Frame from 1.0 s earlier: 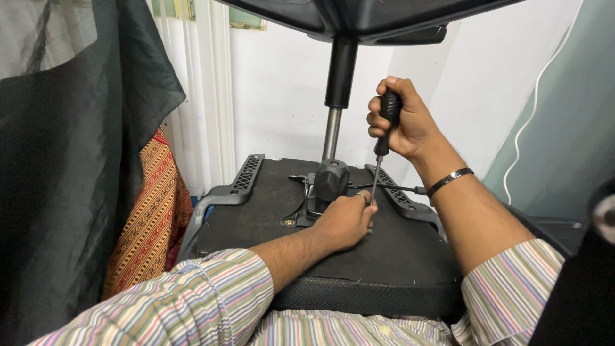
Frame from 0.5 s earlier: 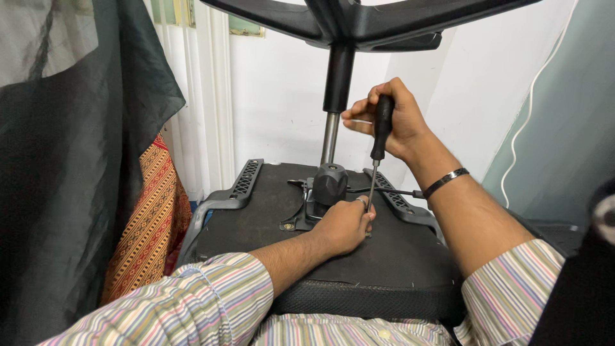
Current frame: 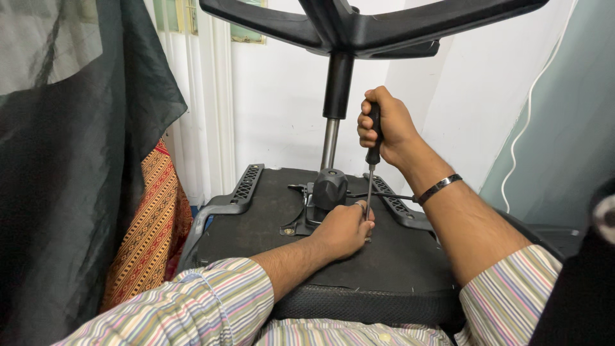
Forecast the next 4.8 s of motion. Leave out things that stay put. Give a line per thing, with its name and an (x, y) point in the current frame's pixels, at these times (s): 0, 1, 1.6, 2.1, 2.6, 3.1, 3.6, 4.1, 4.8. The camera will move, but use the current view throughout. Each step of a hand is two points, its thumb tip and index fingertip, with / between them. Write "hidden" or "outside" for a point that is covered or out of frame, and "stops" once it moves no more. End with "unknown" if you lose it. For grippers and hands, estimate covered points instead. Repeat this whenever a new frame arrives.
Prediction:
left hand: (372, 223)/(369, 223) (374, 235)/(368, 222) (371, 237)/(366, 225) (369, 236)/(367, 226) (374, 238)/(367, 224) (374, 237)/(369, 223) (370, 220)/(370, 224) stops
right hand: (367, 90)/(368, 107) (377, 93)/(370, 104) (363, 94)/(350, 96) (383, 89)/(389, 107) (379, 93)/(374, 103) (375, 83)/(362, 103) (366, 93)/(357, 105) (404, 92)/(388, 107) (377, 93)/(373, 106)

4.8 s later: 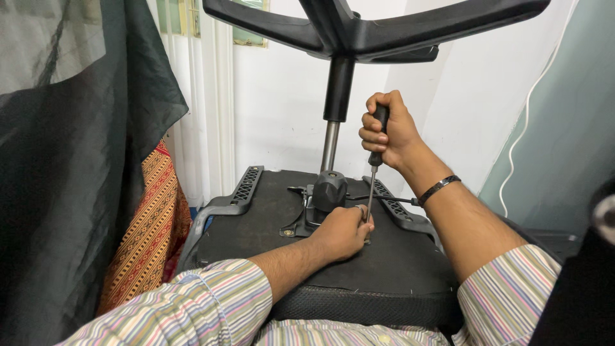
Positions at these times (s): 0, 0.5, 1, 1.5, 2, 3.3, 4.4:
black-handled screwdriver: (375, 161) (381, 162) (374, 165) (375, 163) (376, 164) (375, 167) (386, 151)
left hand: (370, 224)/(368, 228) (374, 227)/(367, 228) (372, 216)/(368, 228) (375, 218)/(366, 228) (374, 219)/(366, 226) (376, 224)/(371, 216) (297, 191)/(296, 192)
right hand: (376, 97)/(373, 110) (391, 96)/(383, 111) (380, 100)/(374, 114) (380, 97)/(373, 110) (378, 97)/(377, 113) (374, 99)/(373, 120) (420, 71)/(403, 97)

